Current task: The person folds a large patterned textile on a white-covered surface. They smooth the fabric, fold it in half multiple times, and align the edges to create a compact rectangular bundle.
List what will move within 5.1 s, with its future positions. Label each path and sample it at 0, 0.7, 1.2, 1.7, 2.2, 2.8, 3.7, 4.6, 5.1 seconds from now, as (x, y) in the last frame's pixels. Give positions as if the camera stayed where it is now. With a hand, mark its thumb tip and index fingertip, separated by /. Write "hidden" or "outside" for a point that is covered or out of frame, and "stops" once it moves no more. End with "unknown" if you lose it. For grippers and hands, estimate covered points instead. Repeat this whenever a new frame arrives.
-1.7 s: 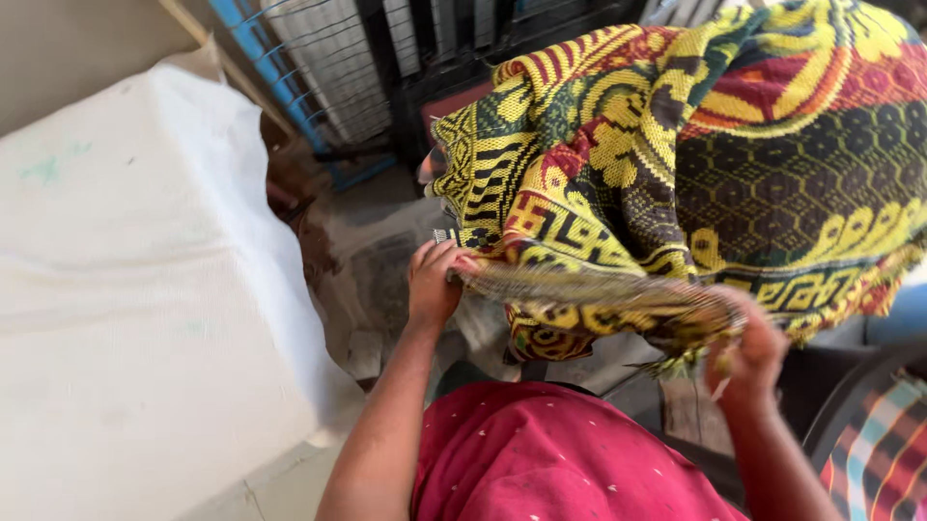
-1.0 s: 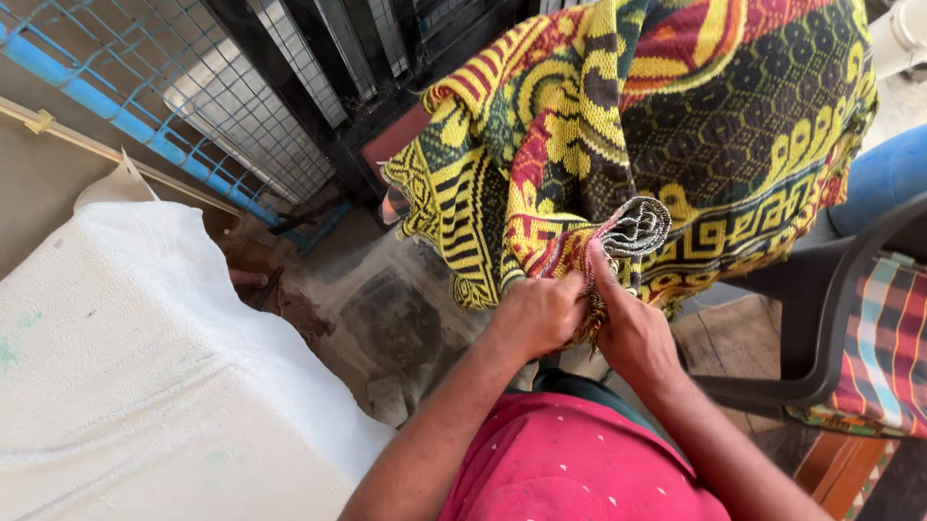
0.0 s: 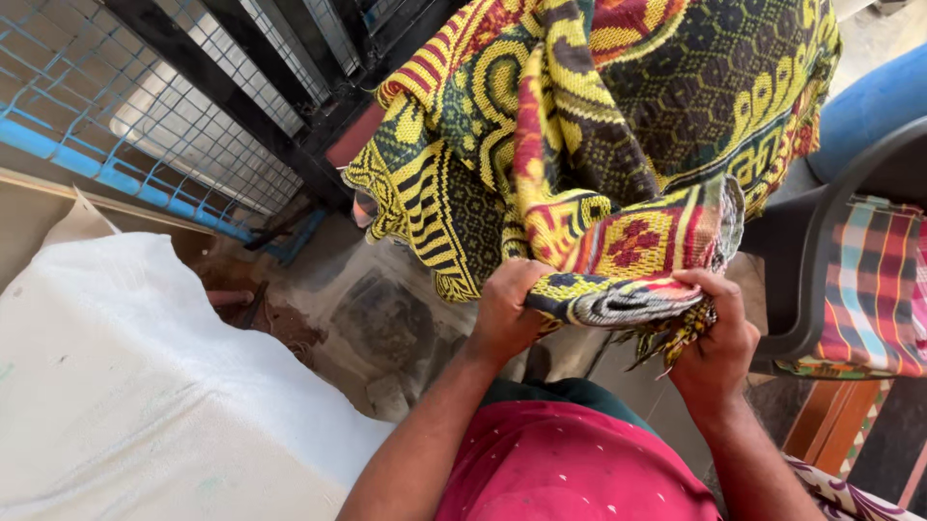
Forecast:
yellow, black and red patterned blanket: (616, 188) (690, 257) (638, 292) (513, 417) (451, 306) (190, 391) outside outside outside
left hand: (561, 296)/(555, 279) (606, 401)/(606, 390) (463, 363)/(465, 339) (209, 314)/(218, 264) (298, 412)/(323, 375) outside outside outside outside
right hand: (672, 300)/(691, 273) (693, 397)/(708, 352) (671, 450)/(670, 418) outside (444, 450)/(412, 429) outside outside outside outside

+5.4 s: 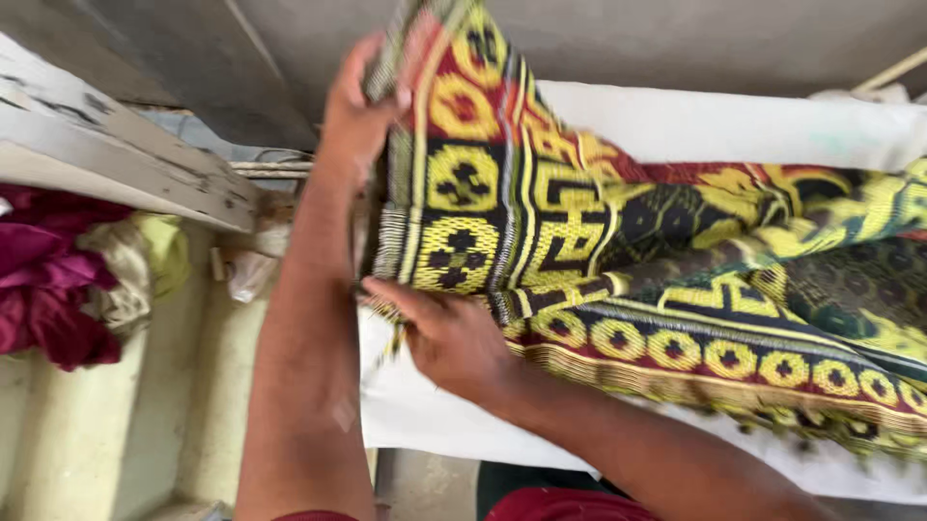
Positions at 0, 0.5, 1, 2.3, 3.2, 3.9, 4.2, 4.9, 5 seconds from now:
yellow, black and red patterned blanket: (681, 260) (624, 262) (638, 260) (631, 263) (696, 254) (707, 257) (678, 258) (718, 234) (708, 239)
left hand: (407, 96)/(382, 37) (399, 330)/(365, 326) (410, 328)/(396, 309) (368, 310)/(372, 309) (597, 321)/(604, 288) (744, 285)/(750, 259) (699, 283)/(712, 271) (694, 81)/(706, 63) (688, 102)/(702, 90)
right hand: (414, 325)/(377, 284) (422, 374)/(405, 331) (516, 222)/(507, 210) (597, 316)/(573, 291) (760, 274)/(743, 236) (867, 257)/(853, 236) (888, 247)/(879, 233) outside (923, 185)/outside

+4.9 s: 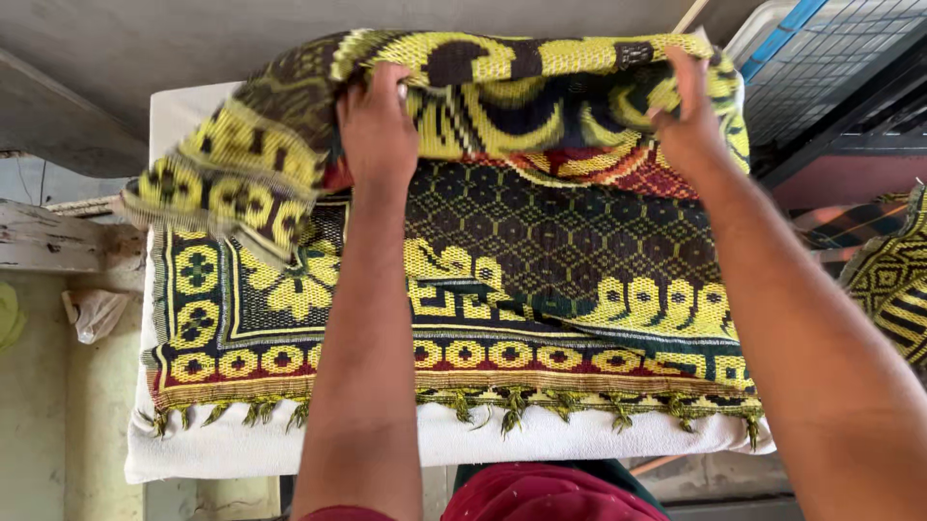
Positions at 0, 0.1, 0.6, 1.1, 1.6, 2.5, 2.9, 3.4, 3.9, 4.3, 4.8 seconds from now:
yellow, black and red patterned blanket: (463, 239) (463, 244) (467, 271) (477, 272) (479, 288) (419, 315) (409, 340) (329, 358) (267, 363) stops
left hand: (396, 98)/(396, 80) (409, 117)/(410, 104) (516, 379)/(488, 323) (450, 404)/(462, 369) (426, 472)/(428, 446) (296, 504)/(298, 493) outside/(195, 518) (169, 442)/(146, 439) (142, 476)/(153, 470) (133, 485)/(139, 491) (128, 477)/(148, 467)
right hand: (653, 113)/(673, 50) (639, 163)/(656, 110) (630, 380)/(648, 325) (630, 398)/(616, 380) (623, 459)/(600, 438) (461, 494)/(438, 474) outside/(374, 508) outside/(155, 470) (194, 428)/(190, 397) (192, 462)/(186, 432) (184, 506)/(158, 483)

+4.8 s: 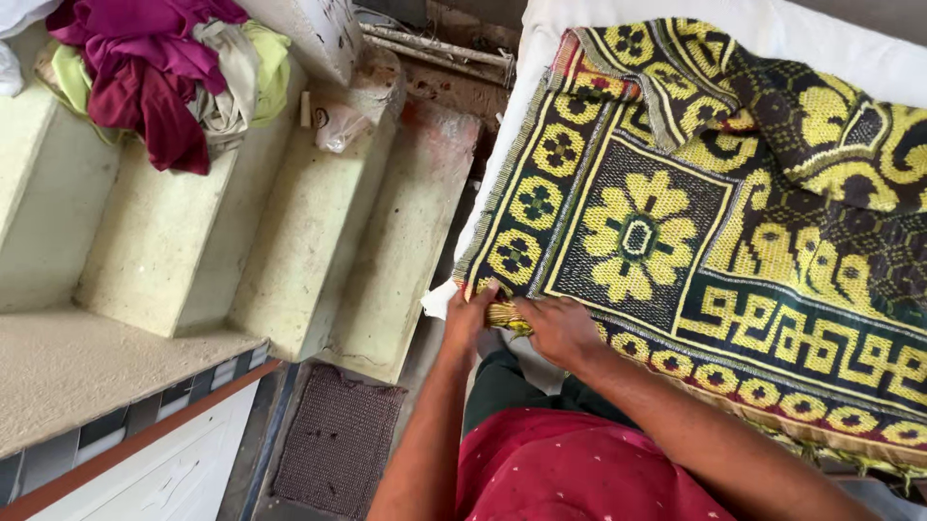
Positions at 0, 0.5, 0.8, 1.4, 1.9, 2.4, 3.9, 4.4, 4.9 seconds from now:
yellow, black and red patterned blanket: (731, 239) (725, 233) (742, 227) (835, 250) (908, 275) (886, 272) outside outside outside
left hand: (489, 281)/(494, 281) (457, 324)/(447, 325) (448, 324)/(439, 302) (760, 404)/(791, 388) outside outside outside outside outside
right hand: (535, 330)/(521, 300) (514, 378)/(487, 343) (566, 361)/(547, 336) (793, 425)/(790, 398) outside outside outside outside outside

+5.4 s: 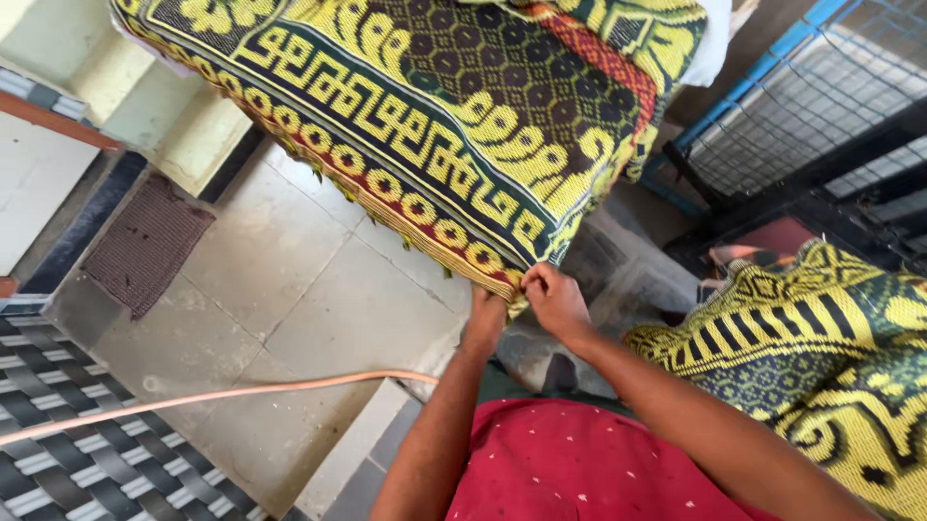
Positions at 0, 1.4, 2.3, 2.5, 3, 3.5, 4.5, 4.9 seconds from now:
yellow, black and red patterned blanket: (442, 101) (469, 113) (487, 138) (506, 139) (507, 144) (469, 158) (537, 188) (557, 234)
left hand: (505, 285)/(503, 269) (513, 283)/(496, 286) (579, 342)/(573, 328) (595, 353)/(581, 331) (604, 370)/(598, 347) (610, 405)/(610, 394) (673, 487)/(673, 470) (699, 506)/(683, 469)
right hand: (525, 281)/(524, 277) (590, 271)/(595, 254) (591, 348)/(571, 319) (607, 364)/(587, 327) (616, 378)/(609, 361) (607, 437)/(617, 396) (674, 518)/(693, 477) (707, 485)/(704, 479)

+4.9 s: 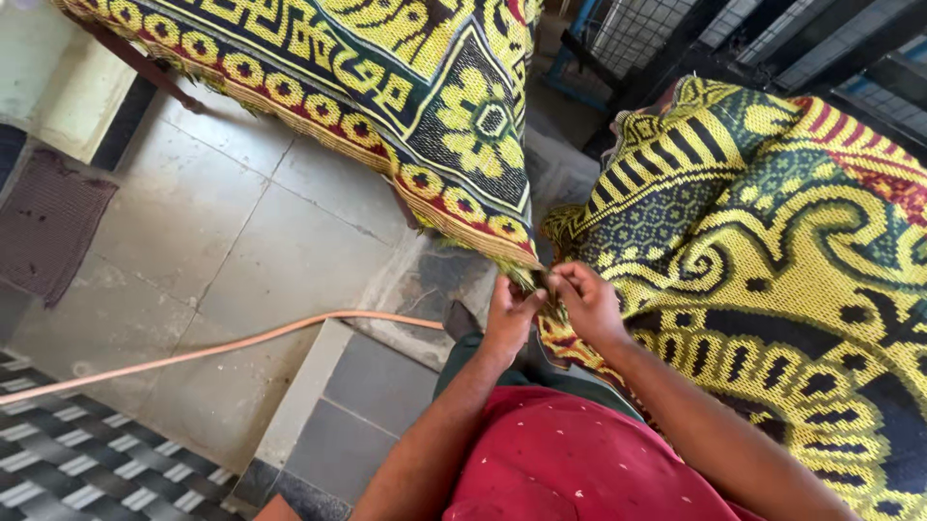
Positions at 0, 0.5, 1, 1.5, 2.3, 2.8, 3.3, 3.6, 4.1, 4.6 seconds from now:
yellow, black and red patterned blanket: (369, 58) (395, 64) (394, 45) (377, 34) (363, 44) (341, 6) stops
left hand: (545, 295)/(530, 269) (552, 287)/(547, 273) (533, 266)/(539, 272) (506, 191)/(487, 184) (478, 265)/(479, 270) (480, 286)/(478, 287) (361, 127)/(354, 119) (258, 52)/(250, 38) outside outside
right hand: (554, 281)/(553, 278) (556, 285)/(551, 271) (572, 288)/(560, 267) (642, 256)/(634, 245) (573, 314)/(559, 296) (550, 301)/(537, 286) (403, 114)/(392, 98) (293, 16)/outside outside outside

